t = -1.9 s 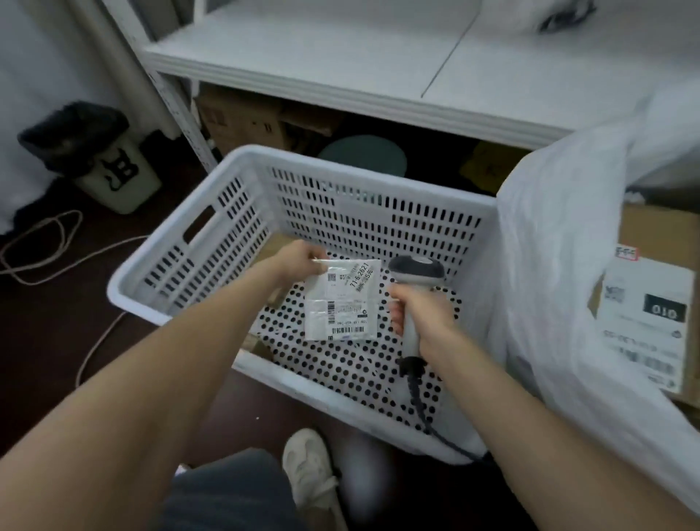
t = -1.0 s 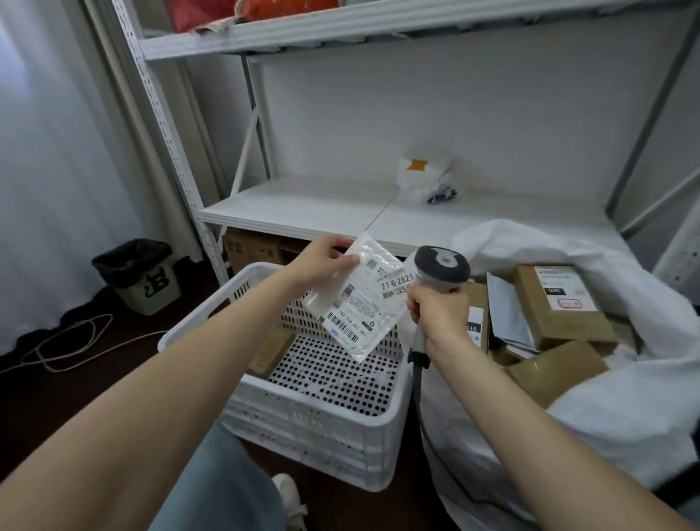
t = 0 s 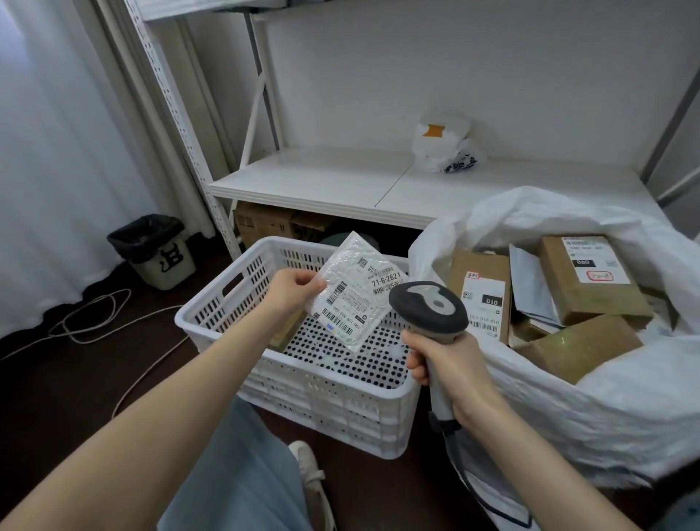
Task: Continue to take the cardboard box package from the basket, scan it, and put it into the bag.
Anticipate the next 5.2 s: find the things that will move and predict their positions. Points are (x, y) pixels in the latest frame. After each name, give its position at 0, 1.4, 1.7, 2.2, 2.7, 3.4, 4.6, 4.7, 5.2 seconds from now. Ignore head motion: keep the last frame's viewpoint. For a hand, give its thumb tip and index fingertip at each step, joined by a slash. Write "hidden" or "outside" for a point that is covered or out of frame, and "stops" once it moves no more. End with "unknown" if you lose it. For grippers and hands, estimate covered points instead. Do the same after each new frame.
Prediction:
white plastic mailer: (357, 290) (511, 269) (501, 286) (509, 290) (510, 300) stops
small cardboard box with 010 label: (268, 352) (268, 352) (268, 352) (268, 352) (268, 352) (268, 352) (321, 284) (323, 280) (345, 270)
handheld barcode scanner: (434, 339) (630, 238) (668, 275) (661, 288) (480, 267) (338, 288) (362, 287) (370, 280) (408, 283)
left hand: (327, 281)/(331, 285) (490, 245)/(488, 247) (492, 274)/(490, 263) (507, 290)/(505, 268) (397, 248)/(399, 237) (295, 321)/(292, 316) (313, 297)/(308, 285) (312, 297)/(310, 274) (315, 268)/(317, 253)
right hand: (400, 334)/(403, 346) (592, 218)/(588, 224) (631, 253)/(630, 260) (621, 267)/(622, 275) (451, 261)/(450, 266) (322, 293)/(325, 297) (340, 284)/(347, 289) (346, 275)/(359, 278) (380, 281)/(387, 280)

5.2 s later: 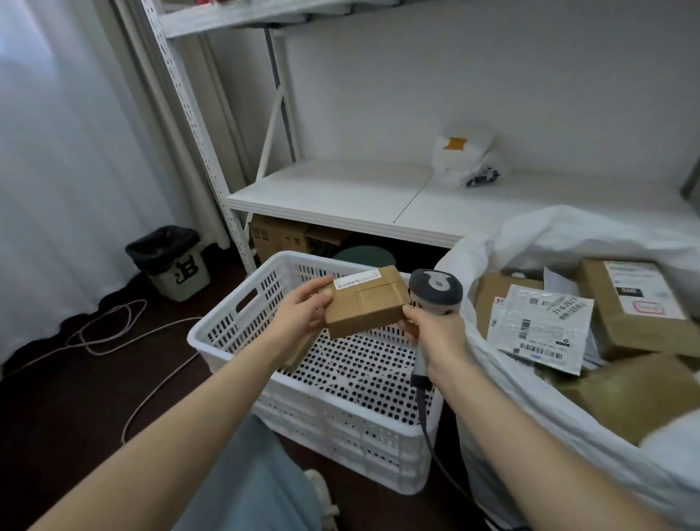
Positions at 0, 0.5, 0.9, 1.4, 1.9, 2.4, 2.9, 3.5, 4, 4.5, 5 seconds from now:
small cardboard box with 010 label: (366, 300) (375, 304) (377, 314) (364, 317) (379, 333) (372, 346) (378, 350) (421, 232) (569, 308) (575, 318) (575, 318)
handheld barcode scanner: (433, 312) (449, 317) (446, 325) (435, 319) (434, 345) (419, 389) (423, 401) (506, 279) (688, 304) (526, 281) (356, 297)
left hand: (334, 295)/(336, 277) (347, 327)/(338, 288) (341, 336)/(341, 303) (325, 311)/(331, 314) (356, 341)/(355, 335) (359, 362)/(357, 356) (366, 369)/(364, 362) (405, 248)/(406, 255) (555, 318)/(567, 317) (441, 264)/(445, 256) (311, 327)/(303, 318)
right hand: (403, 310)/(410, 307) (422, 298)/(427, 300) (413, 312)/(421, 309) (401, 321)/(414, 304) (397, 343)/(416, 322) (388, 387)/(393, 397) (393, 399)/(397, 414) (469, 264)/(466, 273) (647, 284)/(641, 291) (495, 270)/(494, 277) (339, 300)/(341, 302)

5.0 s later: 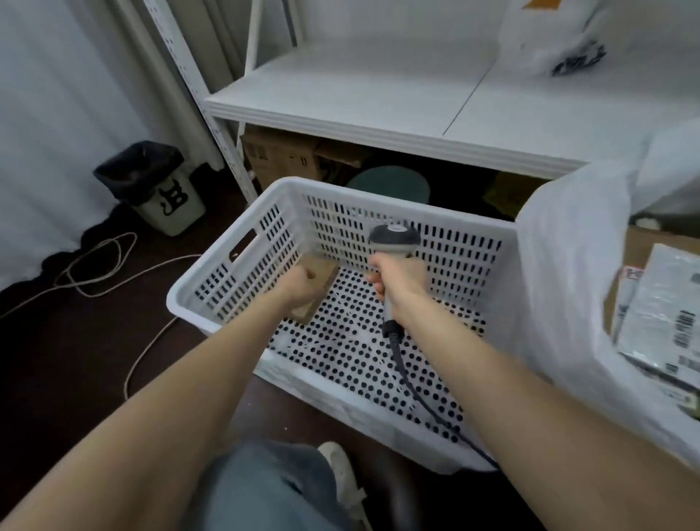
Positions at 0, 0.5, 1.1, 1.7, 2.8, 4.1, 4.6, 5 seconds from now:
cardboard box with pale label and pink sticker: (314, 285) (305, 281) (353, 327) (352, 300) (410, 332) (372, 342) (368, 302) (399, 356)
handheld barcode scanner: (393, 258) (384, 291) (398, 318) (408, 300) (513, 369) (553, 392) (553, 379) (543, 385)
left hand: (327, 292)/(315, 277) (327, 305)/(309, 288) (353, 315)/(335, 302) (326, 254)/(340, 274) (354, 318)/(352, 303) (303, 346)/(318, 318) (322, 345)/(311, 307) (345, 342)/(355, 346)
right hand: (367, 262)/(370, 266) (368, 291)/(370, 295) (381, 311)/(387, 317) (397, 279)/(391, 289) (454, 364)/(464, 344) (513, 361)/(506, 350) (507, 360)/(497, 339) (493, 368)/(487, 343)

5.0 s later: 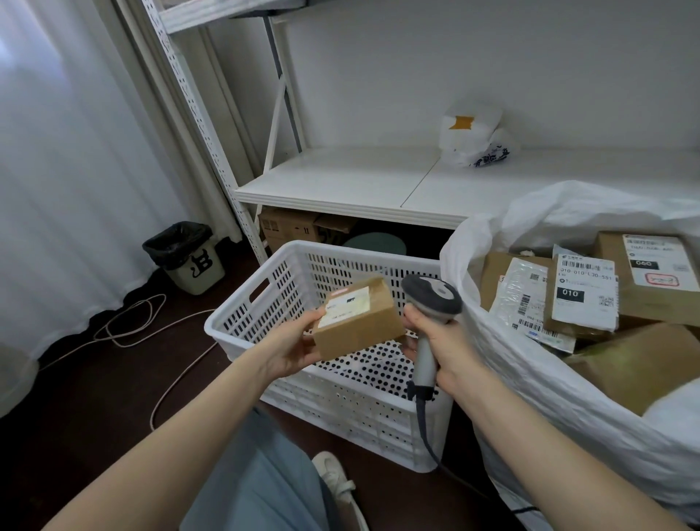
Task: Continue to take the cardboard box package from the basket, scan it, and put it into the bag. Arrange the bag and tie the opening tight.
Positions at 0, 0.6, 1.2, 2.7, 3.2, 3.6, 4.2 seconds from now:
cardboard box with pale label and pink sticker: (358, 319) (358, 297) (367, 298) (365, 281) (558, 215) outside outside
handheld barcode scanner: (429, 321) (431, 330) (414, 415) (414, 396) (655, 274) outside outside
left hand: (328, 313)/(335, 321) (332, 326)/(333, 324) (348, 335)/(338, 323) (345, 316)/(335, 307) (511, 229)/(497, 225) (641, 265)/(631, 272) outside/(697, 300)
right hand: (399, 309)/(404, 306) (401, 322)/(413, 314) (384, 414)/(388, 427) (380, 396)/(386, 405) (601, 250)/(593, 259) outside outside

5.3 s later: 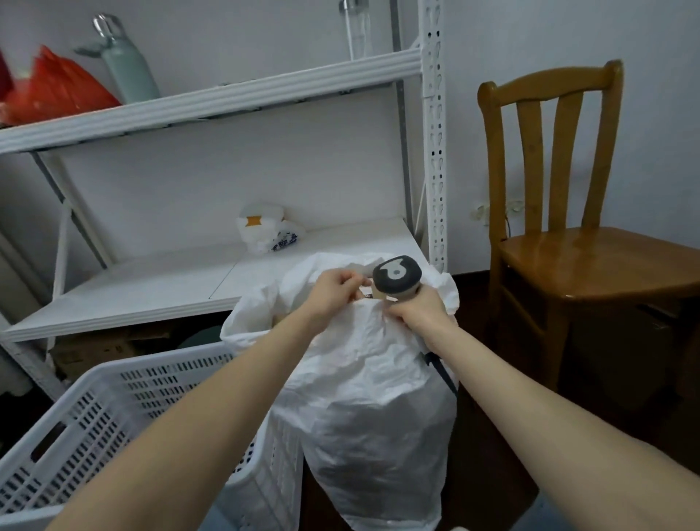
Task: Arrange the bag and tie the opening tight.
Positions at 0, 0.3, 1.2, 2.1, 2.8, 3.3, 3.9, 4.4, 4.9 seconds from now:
handheld barcode scanner: (402, 293) (399, 275) (442, 230) (395, 257) (344, 233) (329, 257) (338, 227) (336, 254) (382, 262)
large white woven sack: (361, 383) (356, 384) (359, 356) (362, 381) (352, 364) (364, 383) (354, 365) (360, 373) (360, 379)
left hand: (360, 277)/(367, 286) (357, 381)/(324, 325) (352, 249)/(347, 268) (347, 283)/(335, 291) (273, 262)/(266, 264) (285, 303)/(278, 317) (262, 253)/(253, 245) (248, 297)/(237, 311) (255, 296)/(243, 305)
right hand: (386, 312)/(390, 301) (382, 286)/(387, 282) (422, 242)/(435, 238) (388, 267)/(397, 261) (333, 248)/(342, 238) (322, 270)/(330, 263) (326, 243)/(332, 233) (323, 275)/(331, 261) (357, 265)/(361, 266)

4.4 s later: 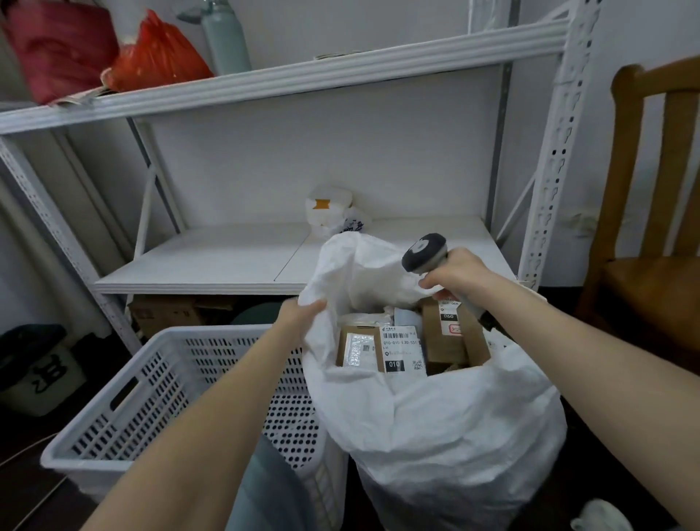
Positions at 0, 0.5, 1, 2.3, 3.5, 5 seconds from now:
handheld barcode scanner: (435, 266) (501, 289) (535, 324) (530, 346) (513, 318) (461, 319)
large white woven sack: (432, 394) (438, 411) (448, 420) (449, 442) (448, 414) (438, 396)
left hand: (326, 297)/(311, 307) (338, 300)/(321, 304) (341, 279)/(333, 282) (469, 453)/(472, 369) (472, 374)/(458, 315) (434, 321)/(419, 297)
right hand: (418, 289)/(427, 272) (469, 288)/(470, 289) (501, 322)/(505, 325) (499, 340)/(508, 331) (486, 326)/(494, 322) (434, 320)/(439, 314)

